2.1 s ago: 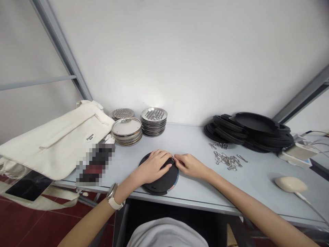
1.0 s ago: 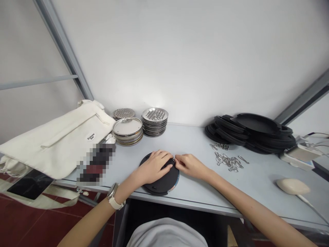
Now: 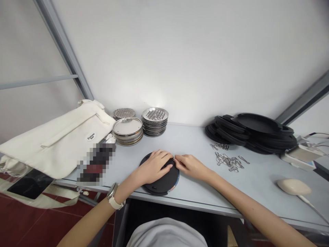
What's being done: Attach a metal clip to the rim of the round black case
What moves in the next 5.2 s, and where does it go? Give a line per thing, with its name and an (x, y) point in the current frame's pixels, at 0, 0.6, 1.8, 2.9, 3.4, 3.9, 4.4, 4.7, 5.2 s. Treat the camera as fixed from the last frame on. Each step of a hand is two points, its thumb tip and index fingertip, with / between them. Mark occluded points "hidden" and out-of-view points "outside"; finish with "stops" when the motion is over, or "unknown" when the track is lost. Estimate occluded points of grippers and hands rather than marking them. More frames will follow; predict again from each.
left hand: (172, 165)/(175, 161) (172, 165)/(175, 161) (172, 165)/(176, 159) (172, 165)/(174, 160) (172, 165)/(174, 159) (164, 169)/(167, 164) (166, 167)/(175, 167) (165, 168)/(180, 164) (168, 207)/(182, 169)

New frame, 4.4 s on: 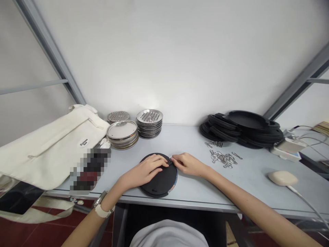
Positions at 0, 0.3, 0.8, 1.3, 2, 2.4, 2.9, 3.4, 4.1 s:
left hand: (161, 169)/(170, 168) (161, 170)/(175, 165) (165, 209)/(177, 170) (167, 201)/(177, 171) (166, 195)/(176, 172) stops

